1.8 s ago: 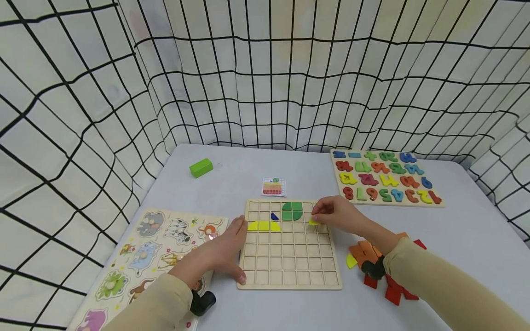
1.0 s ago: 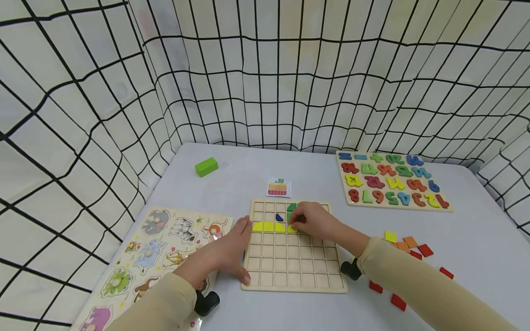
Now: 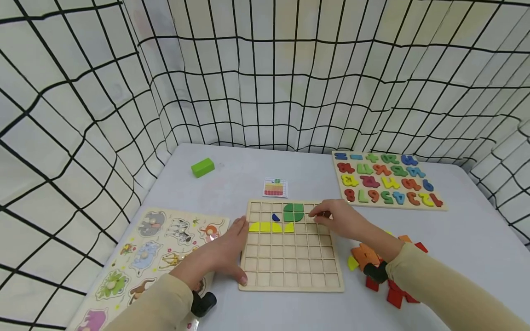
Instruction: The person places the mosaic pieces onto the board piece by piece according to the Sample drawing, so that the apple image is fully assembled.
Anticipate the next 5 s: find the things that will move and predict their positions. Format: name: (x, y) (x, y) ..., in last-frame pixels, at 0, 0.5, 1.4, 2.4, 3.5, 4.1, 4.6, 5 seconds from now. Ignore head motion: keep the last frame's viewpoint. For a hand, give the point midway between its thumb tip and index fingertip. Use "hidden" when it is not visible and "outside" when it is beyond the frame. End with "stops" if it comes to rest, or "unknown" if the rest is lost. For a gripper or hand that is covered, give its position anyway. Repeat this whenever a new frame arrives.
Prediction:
yellow square tile: (388, 233) (388, 233) (383, 233) (305, 224) (300, 228) stops
right hand: (298, 220) (291, 229) (369, 234) (296, 221) (288, 225) (312, 224) (335, 265) (333, 258)

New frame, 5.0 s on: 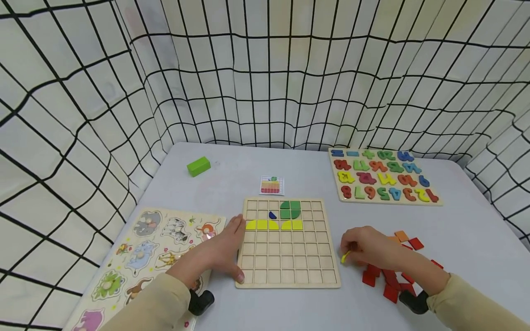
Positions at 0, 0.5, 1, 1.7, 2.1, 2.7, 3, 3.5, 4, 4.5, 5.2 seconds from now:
yellow quarter-circle tile: (345, 257) (313, 225) (307, 225) stops
orange square tile: (354, 249) (354, 249) (354, 249) (354, 249) (354, 249) (354, 249) (353, 247) (313, 235) stops
right hand: (330, 255) (304, 223) (299, 223) (300, 225) (320, 223) (338, 250) (335, 246) (302, 232) (298, 233) (297, 234) (346, 239)

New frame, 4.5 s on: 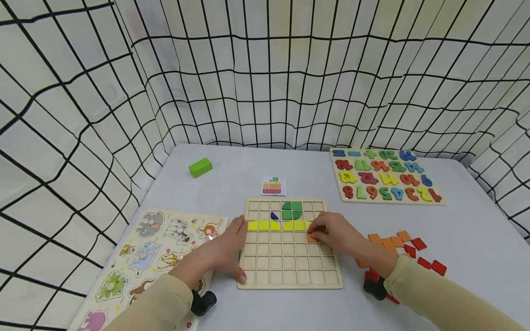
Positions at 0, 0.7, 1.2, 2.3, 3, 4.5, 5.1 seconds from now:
orange square tile: (365, 245) (365, 245) (366, 243) (314, 249) stops
orange square tile: (363, 263) (363, 263) (363, 263) (363, 263) (363, 263) (300, 236) (300, 237)
right hand: (299, 235) (348, 239) (348, 243) (302, 246) (343, 239) (288, 233) (288, 235)

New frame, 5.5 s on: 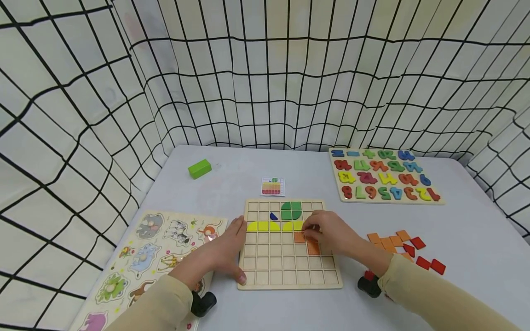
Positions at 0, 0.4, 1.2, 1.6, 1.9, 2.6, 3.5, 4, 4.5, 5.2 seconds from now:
orange square tile: (373, 238) (373, 238) (373, 237) (338, 237) (302, 247) stops
orange square tile: (402, 235) (402, 235) (402, 235) (402, 235) (402, 235) (402, 235) (402, 235) (405, 234) (374, 221) (289, 237)
right hand: (294, 233) (339, 228) (358, 239) (325, 236) (292, 243) (288, 246) (378, 231) (388, 234) (358, 220) (277, 232)

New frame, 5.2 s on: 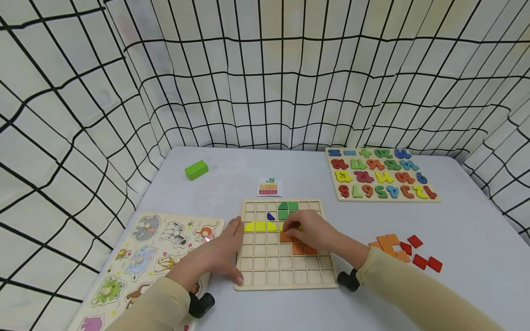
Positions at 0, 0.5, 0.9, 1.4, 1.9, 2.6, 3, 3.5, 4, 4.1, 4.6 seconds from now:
orange square tile: (392, 239) (392, 239) (392, 239) (392, 239) (393, 239) (394, 239) (353, 228) (292, 244) (286, 249) stops
right hand: (275, 232) (273, 235) (273, 236) (280, 232) (353, 228) (378, 239) (340, 228) (281, 240) (274, 246) stops

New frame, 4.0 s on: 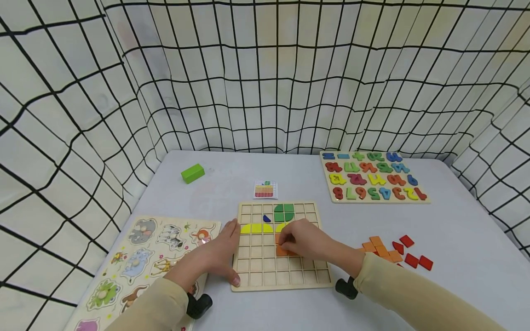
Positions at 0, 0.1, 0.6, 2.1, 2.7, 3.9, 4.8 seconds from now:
orange square tile: (375, 241) (375, 241) (375, 241) (377, 241) (329, 230) (268, 239) (268, 239)
right hand: (271, 247) (270, 248) (270, 248) (365, 242) (319, 230) (258, 236) (271, 232)

